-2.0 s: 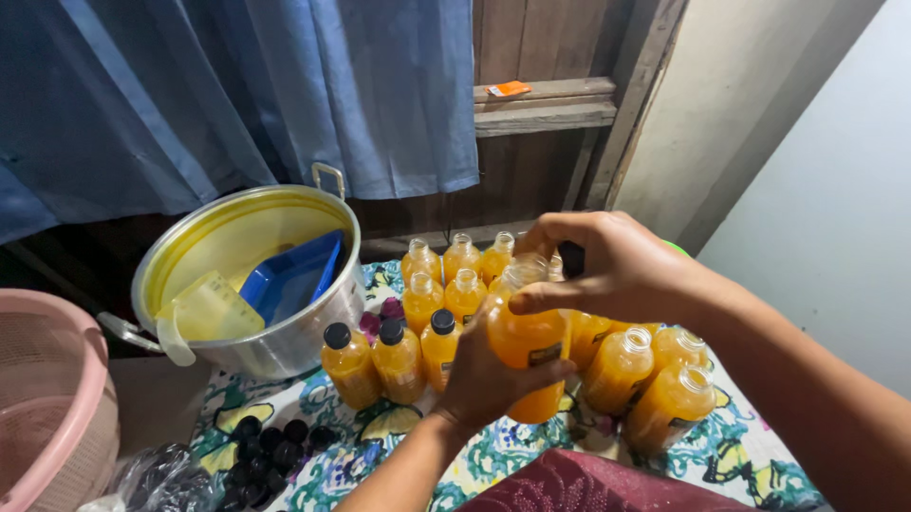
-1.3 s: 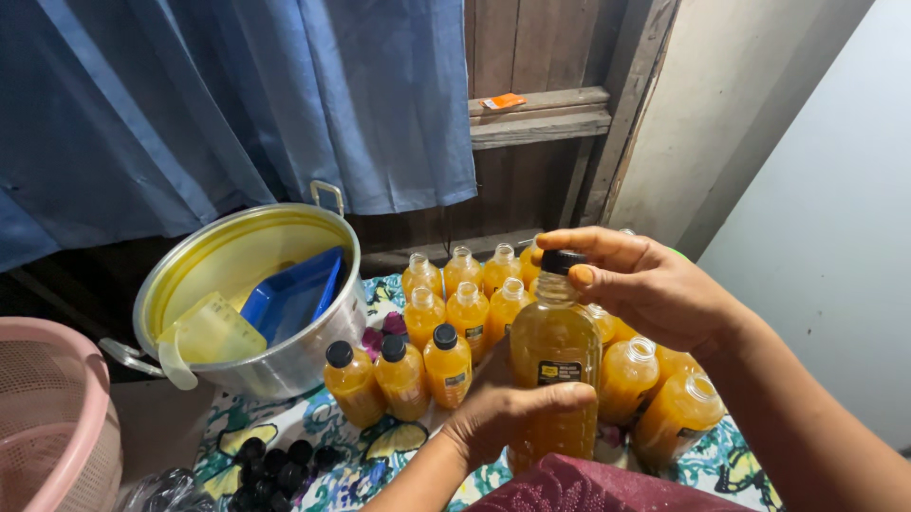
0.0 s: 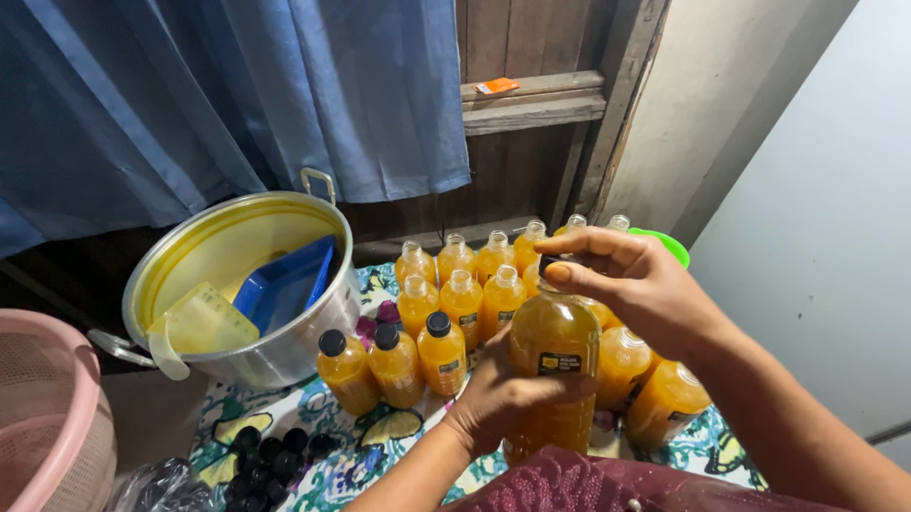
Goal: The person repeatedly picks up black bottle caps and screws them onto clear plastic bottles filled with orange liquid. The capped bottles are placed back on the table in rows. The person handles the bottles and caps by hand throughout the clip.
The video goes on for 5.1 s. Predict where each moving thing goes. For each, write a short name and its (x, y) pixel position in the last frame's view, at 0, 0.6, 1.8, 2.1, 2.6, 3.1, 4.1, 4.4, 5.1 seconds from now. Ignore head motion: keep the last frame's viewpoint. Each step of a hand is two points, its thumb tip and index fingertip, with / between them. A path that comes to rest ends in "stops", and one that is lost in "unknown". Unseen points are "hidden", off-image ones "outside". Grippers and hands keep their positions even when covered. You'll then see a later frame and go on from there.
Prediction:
clear bottle of orange liquid: (552, 367) (556, 371) (524, 374) (461, 391) (395, 410) (387, 411) stops
black bottle cap: (555, 266) (565, 278) (529, 280) (453, 334) (385, 374) (374, 381) stops
black bottle cap: hidden hidden hidden hidden hidden hidden (493, 409) (602, 356) (714, 349)
left hand: (581, 388)/(583, 332) (588, 392)/(587, 337) (562, 397)/(548, 336) (473, 423)/(456, 348) (387, 459)/(369, 413) outside/(314, 505) (480, 401)/(475, 395) (557, 363)/(552, 357) (681, 399)/(664, 374)
right hand: (563, 273)/(545, 252) (594, 276)/(557, 264) (528, 310)/(506, 255) (451, 367)/(434, 328) (375, 401)/(363, 368) (362, 416)/(350, 367) (471, 434)/(469, 405) (601, 341)/(595, 343) (694, 363)/(701, 331)

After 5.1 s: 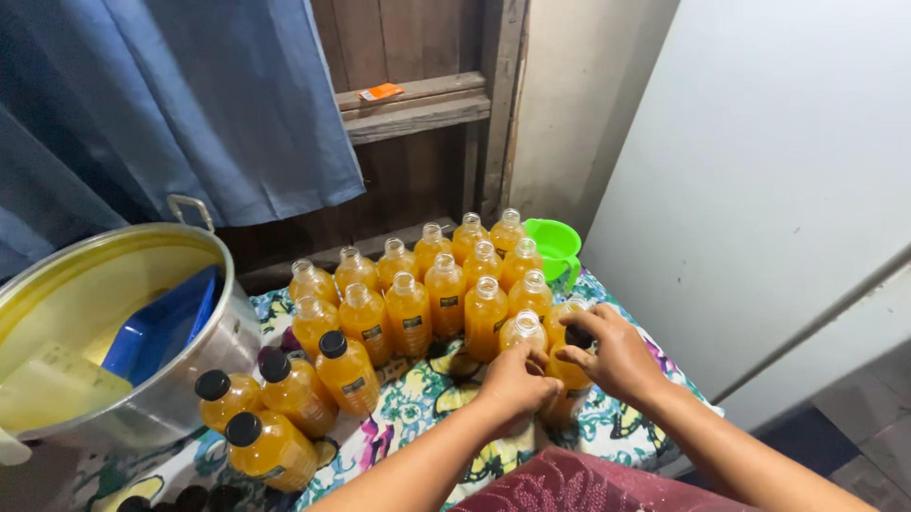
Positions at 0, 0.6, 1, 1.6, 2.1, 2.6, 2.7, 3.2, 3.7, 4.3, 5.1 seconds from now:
clear bottle of orange liquid: (522, 343) (515, 351) (511, 361) (422, 370) (385, 387) (383, 396) (386, 397) (385, 396) (385, 402) stops
black bottle cap: (578, 336) (532, 313) (516, 322) (429, 309) (344, 273) (333, 305) (337, 307) (340, 305) (343, 314) stops
left hand: (559, 387)/(544, 365) (526, 391)/(508, 371) (498, 397)/(478, 378) (454, 415)/(399, 340) (376, 411)/(372, 343) (355, 429)/(373, 362) (360, 431)/(373, 366) (359, 430)/(372, 363) (357, 441)/(374, 371) (359, 438)/(374, 363) (359, 448)/(373, 367)
right hand: (563, 353)/(566, 321) (516, 329)/(530, 299) (505, 335)/(512, 313) (407, 345)/(412, 304) (325, 286)/(319, 267) (348, 297)/(325, 289) (352, 299)/(332, 288) (358, 305)/(331, 286) (364, 311)/(337, 295) (362, 311)/(335, 290) (367, 311)/(338, 300)

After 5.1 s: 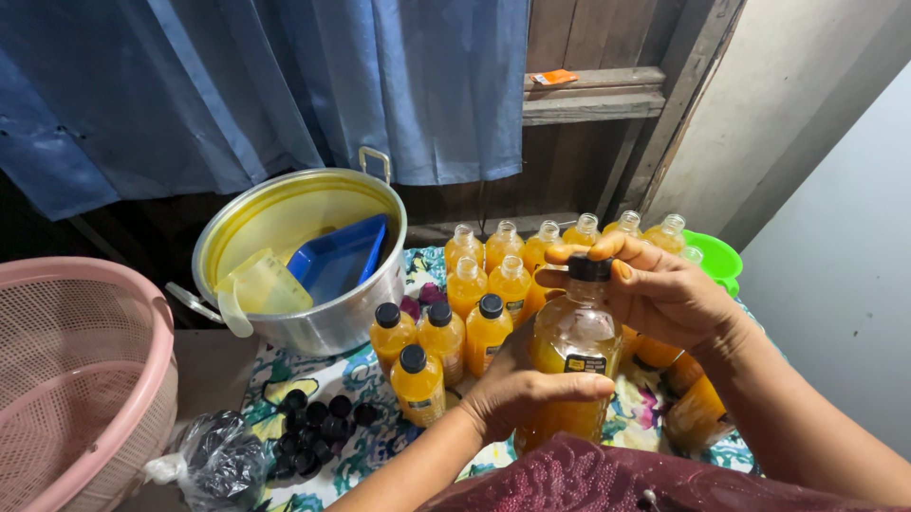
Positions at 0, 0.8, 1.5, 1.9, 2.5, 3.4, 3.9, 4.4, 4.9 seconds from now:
clear bottle of orange liquid: (574, 363) (567, 367) (567, 364) (569, 361) (545, 355) (485, 380) (475, 378) (477, 370) (477, 370)
black bottle cap: (589, 266) (580, 272) (576, 272) (584, 267) (550, 263) (499, 343) (490, 342) stops
left hand: (604, 385)/(596, 321) (600, 386)/(595, 325) (602, 385)/(594, 325) (607, 384)/(600, 323) (584, 377)/(574, 324) (375, 468)/(358, 448) (319, 481)/(318, 445) (318, 456)/(309, 436) (330, 476)/(324, 444)
right hand: (620, 266)/(586, 251) (608, 277)/(586, 255) (604, 275)/(577, 256) (582, 287)/(562, 244) (557, 272)/(538, 234) (476, 360)/(477, 338) (460, 346)/(463, 319) (406, 466)/(396, 436) (407, 501)/(394, 471)

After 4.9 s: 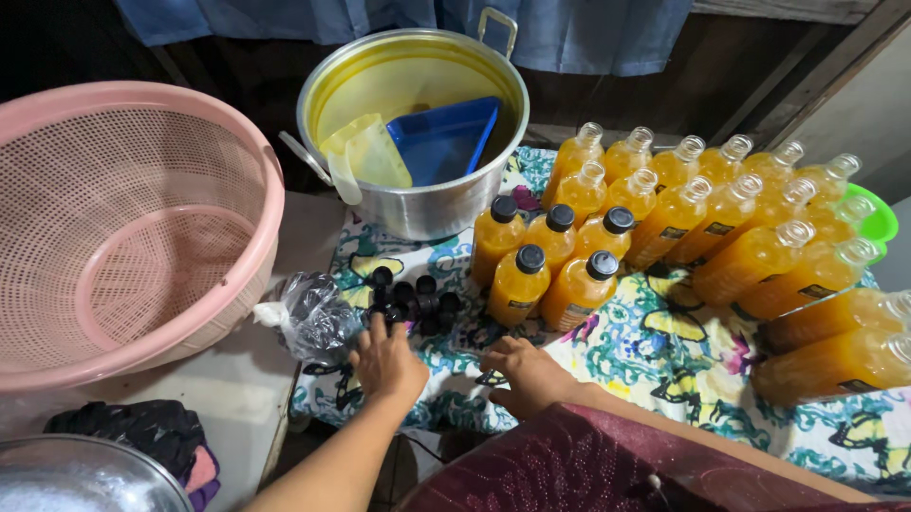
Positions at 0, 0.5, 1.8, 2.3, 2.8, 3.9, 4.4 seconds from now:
left hand: (410, 360)/(406, 330) (454, 353)/(450, 326) (426, 356)/(411, 329) (419, 336)/(405, 310) (421, 335)/(420, 301) (414, 338)/(414, 308) (453, 352)/(460, 329)

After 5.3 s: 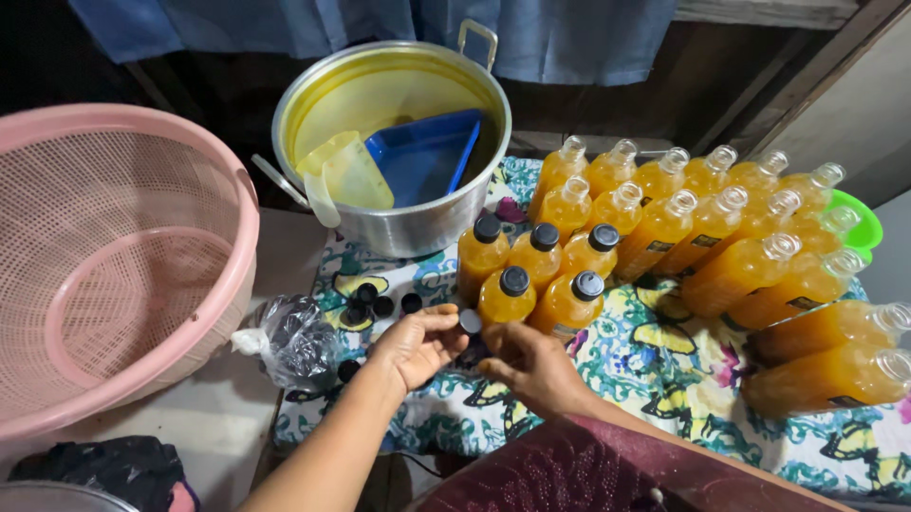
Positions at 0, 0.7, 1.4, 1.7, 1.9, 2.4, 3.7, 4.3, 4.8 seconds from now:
clear bottle of orange liquid: (827, 383) (827, 383) (843, 365) (841, 367) (836, 369) (837, 365) (774, 304) (749, 330) (691, 317)
black bottle cap: (470, 321) (751, 312) outside outside outside outside outside (907, 256) (760, 280)
left hand: (452, 317)/(451, 309) (679, 311)/(674, 305) (877, 393)/(859, 322) (861, 404)/(839, 332) (847, 410)/(828, 346) (887, 428)/(844, 340) (871, 344)/(826, 218) (831, 374)/(793, 271) (698, 355)/(669, 273)
right hand: (482, 369)/(486, 342) (726, 319)/(718, 298) outside (882, 369)/outside (876, 370)/(898, 343) (882, 357)/(901, 335) outside/(905, 170) (851, 289)/(828, 232) (728, 304)/(712, 265)

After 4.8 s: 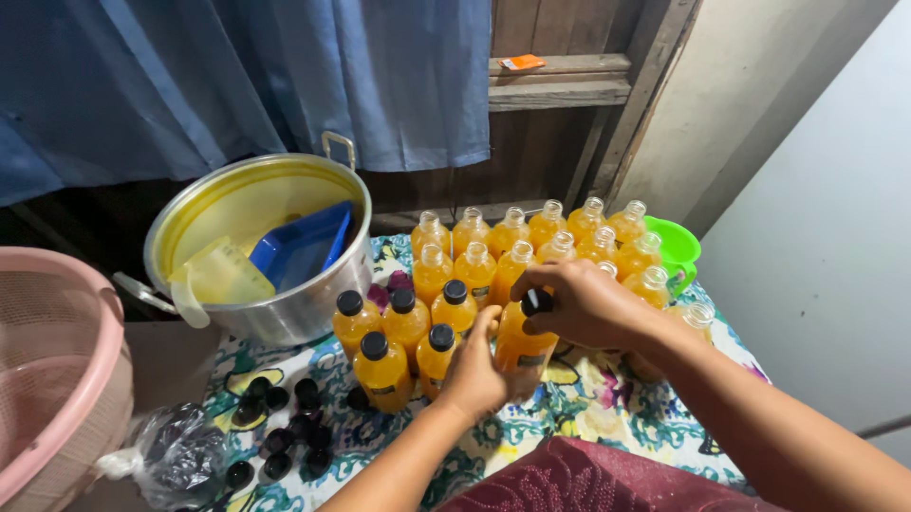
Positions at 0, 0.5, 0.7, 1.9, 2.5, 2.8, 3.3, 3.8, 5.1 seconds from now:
clear bottle of orange liquid: (522, 343) (507, 323) (505, 324) (492, 322) (492, 322) (492, 322) (492, 322) (505, 310) (518, 307)
black bottle cap: (537, 302) (520, 288) (516, 291) (501, 288) (501, 288) (501, 288) (501, 288) (512, 287) (539, 240)
black bottle cap: hidden hidden hidden hidden (362, 421) (386, 383) hidden hidden hidden
left hand: (535, 374)/(504, 309) (499, 368)/(482, 323) (496, 368)/(481, 323) (343, 474)/(337, 463) (355, 420)/(362, 418) (374, 371)/(378, 356) (464, 338)/(460, 331) (512, 357)/(505, 350) (527, 317)/(524, 283)
right hand: (531, 326)/(516, 296) (515, 307)/(506, 283) (512, 308)/(504, 283) (368, 434)/(358, 415) (360, 428)/(348, 402) (357, 405)/(363, 372) (502, 319)/(504, 320) (496, 307)/(510, 279) (517, 254)/(541, 248)

